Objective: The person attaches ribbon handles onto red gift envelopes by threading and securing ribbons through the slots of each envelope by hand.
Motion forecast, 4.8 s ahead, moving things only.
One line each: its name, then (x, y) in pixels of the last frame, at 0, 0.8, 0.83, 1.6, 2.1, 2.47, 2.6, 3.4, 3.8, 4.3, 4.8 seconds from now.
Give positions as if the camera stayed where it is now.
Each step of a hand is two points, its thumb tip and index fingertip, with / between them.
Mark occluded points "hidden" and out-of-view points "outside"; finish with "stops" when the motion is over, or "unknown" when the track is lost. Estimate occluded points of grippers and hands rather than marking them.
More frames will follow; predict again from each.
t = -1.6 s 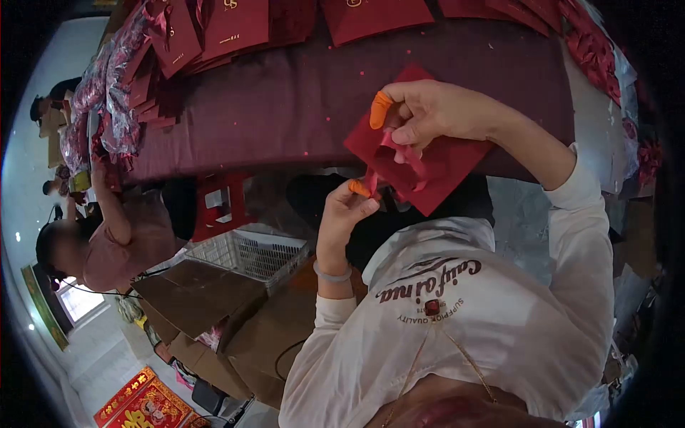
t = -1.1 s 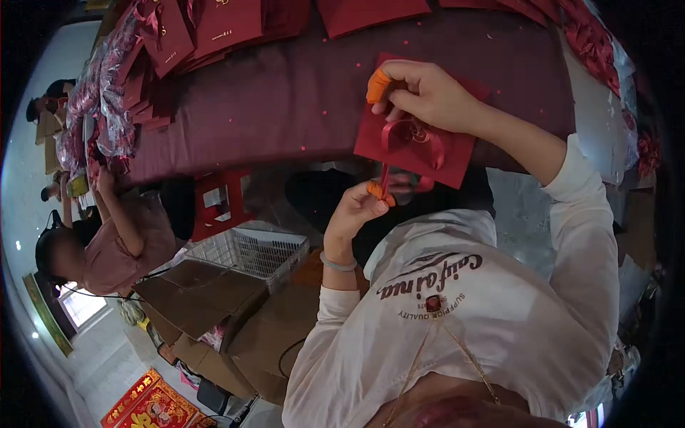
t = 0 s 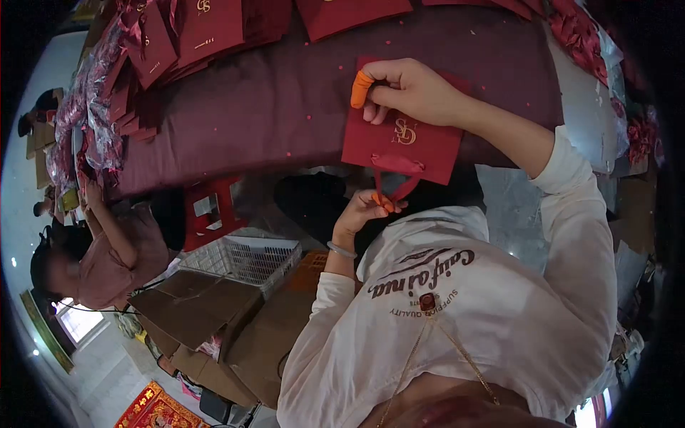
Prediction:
red gift envelope with gold logo: (405, 121) (422, 122) (431, 122) (366, 102) stops
red satin ribbon: (397, 167) (407, 169) (416, 169) (283, 77) (286, 73) (287, 70) (289, 69) (291, 68) (290, 68) (290, 68) (286, 77)
red satin ribbon: hidden hidden hidden (569, 33) hidden (625, 155) (540, 253) (579, 294) (540, 274) (547, 278) (452, 272)
left hand: (387, 215)/(392, 207) (353, 160)/(346, 141) (355, 161)/(349, 142) (327, 143)/(290, 139) (340, 135)/(296, 130) (339, 134)/(295, 126) (339, 132)/(295, 126) (341, 132)/(295, 127) (342, 133)/(297, 130) (340, 133)/(296, 126) (341, 134)/(303, 125)
right hand: (372, 96)/(357, 103) (373, 89)/(357, 90) (383, 86)/(366, 85) (573, 45)/(573, 32) unknown

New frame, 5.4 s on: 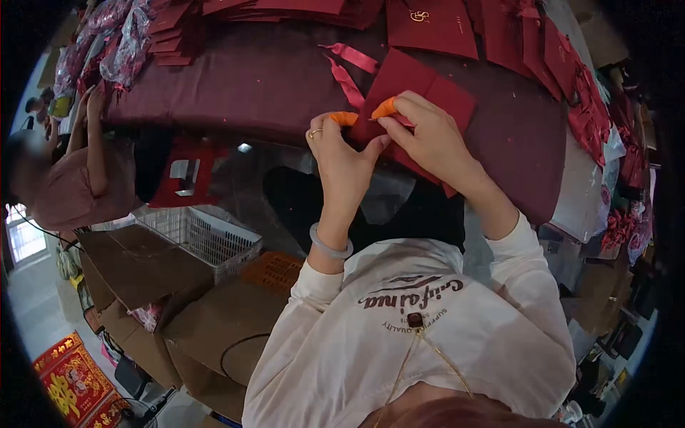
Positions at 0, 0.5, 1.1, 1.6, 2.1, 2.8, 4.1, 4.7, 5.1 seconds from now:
red gift envelope with gold logo: (413, 113) (412, 115) (416, 110) (414, 110) (412, 114) (410, 119) (401, 108) stops
red satin ribbon: (349, 71) (348, 75) (349, 71) (347, 72) (346, 73) (344, 78) (328, 77) (323, 77) (323, 80)
red satin ribbon: (407, 124) (403, 123) hidden hidden (387, 116) (408, 118) hidden hidden (409, 120)
left hand: (381, 141)/(348, 123) (372, 137)/(351, 123) (361, 130)/(351, 124) (359, 129)/(351, 127) (359, 128)/(351, 126) (353, 131)/(340, 116) (351, 131)/(349, 119) stops

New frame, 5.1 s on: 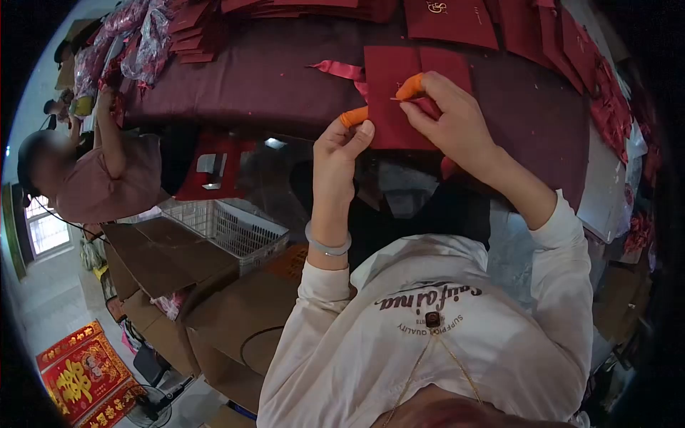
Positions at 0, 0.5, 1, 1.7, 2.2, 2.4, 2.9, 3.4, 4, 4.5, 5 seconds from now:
red gift envelope with gold logo: (418, 97) (419, 98) (426, 104) (425, 105) (424, 100) (422, 100) (422, 101) (423, 103) (429, 98) (433, 99) (442, 103)
red satin ribbon: (344, 72) (344, 72) (350, 68) (349, 68) (352, 71) (351, 70) (350, 73) (351, 76) (356, 73) (369, 74) (370, 78)
red satin ribbon: (430, 110) (431, 109) (439, 114) (435, 115) (421, 119) (418, 118) (441, 167) (443, 166) (446, 165) (441, 142) (436, 117)
left hand: (369, 123)/(370, 111) (369, 121)/(369, 110) (360, 119)/(367, 108) (358, 118)/(365, 108) (373, 120)/(373, 108) (374, 121)/(372, 109) (375, 124)/(373, 113) (377, 122)/(377, 111) (382, 118)/(380, 107) (383, 120)/(376, 109) (393, 122)/(390, 111)
right hand: (404, 110)/(406, 95) (411, 108)/(406, 93) (416, 116)/(412, 99) (407, 115)/(405, 98) (402, 120)/(404, 109) (400, 122)/(404, 110) (397, 119)/(401, 110) (401, 131)/(393, 118) (404, 118)/(403, 106) (408, 121)/(408, 108) (421, 123)/(418, 103)

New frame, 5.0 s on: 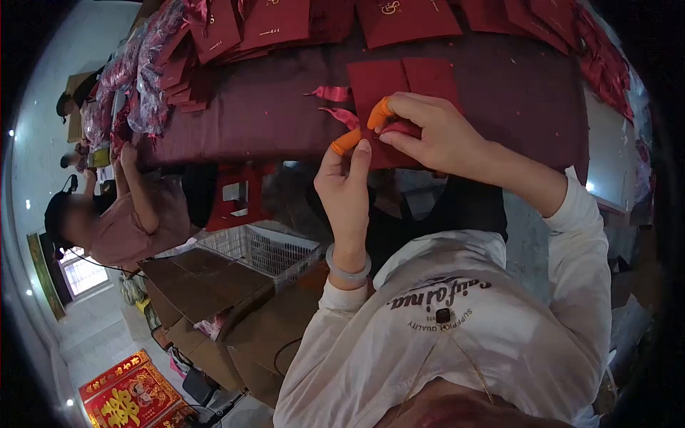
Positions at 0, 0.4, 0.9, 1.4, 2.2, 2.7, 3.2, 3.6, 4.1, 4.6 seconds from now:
red gift envelope with gold logo: (407, 112) (411, 115) (419, 118) (417, 119) (417, 122) (411, 124) (411, 127) (414, 127) (421, 130) (435, 139)
red satin ribbon: (336, 104) (340, 106) (344, 110) (337, 115) (336, 117) (330, 119) (330, 119) (330, 119) (336, 115) (348, 119)
red satin ribbon: (401, 128) (408, 124) (435, 152) (426, 150) (392, 163) (395, 169) (398, 172) (417, 167) (437, 131) (444, 139)
left hand: (363, 143)/(360, 132) (360, 148)/(358, 135) (379, 157)/(377, 146) (373, 162)/(370, 154) (342, 196)/(337, 191) (365, 160)/(350, 144) (383, 161)/(368, 142) (383, 161)/(371, 143) (387, 161)/(376, 142) (401, 164)/(389, 144)
right hand: (388, 138)/(381, 120) (390, 136)/(391, 121) (400, 131)/(395, 120) (403, 118)/(397, 112) (397, 129)/(390, 128) (415, 185)/(426, 162) (411, 188)/(414, 179) (459, 185)/(448, 175) (481, 112)/(477, 98) (467, 95)/(487, 85)

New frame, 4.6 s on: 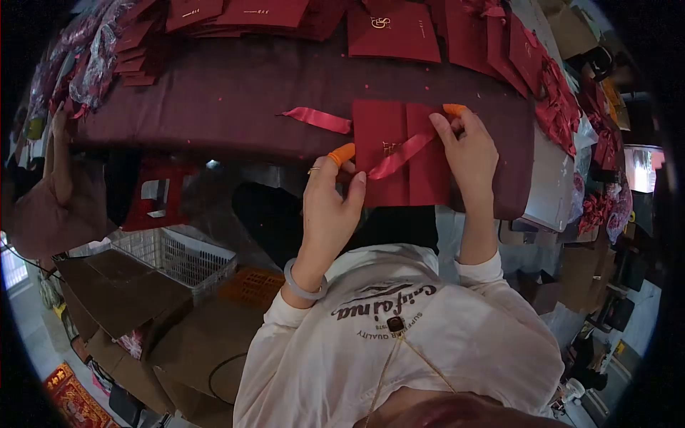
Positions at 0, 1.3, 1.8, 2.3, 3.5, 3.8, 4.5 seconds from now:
red gift envelope with gold logo: (402, 153) (414, 162) (408, 155) stops
red satin ribbon: (320, 119) (347, 108) (344, 98) (350, 95) (347, 97) stops
red satin ribbon: (402, 155) (429, 171) (416, 174) (403, 176) (401, 181) (409, 175) (402, 180)
left hand: (362, 173)/(352, 152) (374, 158)/(368, 139) (373, 148)/(368, 124) (375, 148)/(368, 123) (370, 146)/(368, 125) (368, 141)/(367, 121) (378, 149)/(366, 127)
right hand: (435, 118)/(453, 112) (473, 102)/(461, 84) (407, 123)/(401, 113) (394, 133)/(389, 124) (396, 133)/(391, 121) (406, 122)/(400, 106) (396, 132)/(391, 123)

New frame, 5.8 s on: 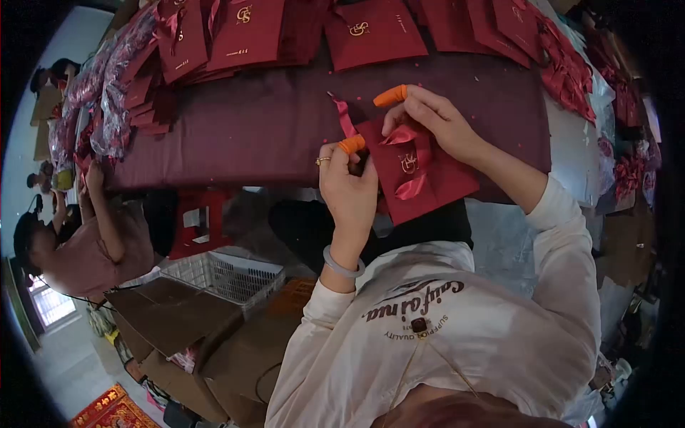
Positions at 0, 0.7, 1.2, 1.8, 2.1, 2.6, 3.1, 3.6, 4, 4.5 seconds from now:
red gift envelope with gold logo: (417, 164) (413, 177) (414, 178) (411, 179) (411, 178) (415, 169) (415, 171) (534, 28) (509, 32) (509, 32)
red gift envelope with gold logo: (374, 33) (374, 33) (374, 33) (374, 33) (374, 33) (374, 33) (374, 33) (374, 33) (400, 107) (400, 135)
red satin ribbon: (345, 118) (337, 150) (328, 161) (332, 158) (330, 154) (326, 158) (325, 162) hidden hidden hidden
red satin ribbon: (417, 158) (394, 172) (394, 173) (384, 177) (373, 184) (383, 181) (382, 183) (569, 7) (511, 5) (511, 5)
left hand: (369, 158)/(359, 144) (313, 201)/(304, 198) (409, 209)/(389, 197) (340, 191)/(323, 186) (311, 191)/(294, 181) (391, 227)/(384, 214) (388, 232)/(387, 217) (407, 88)/(399, 56) (414, 157)/(410, 130) (384, 169)/(340, 146)
right hand: (409, 102)/(382, 102) (408, 104)/(378, 111) (406, 107)/(377, 117) (404, 110)/(377, 120) (403, 108)/(377, 117) (394, 183)/(371, 147) (431, 226)/(377, 152) unknown

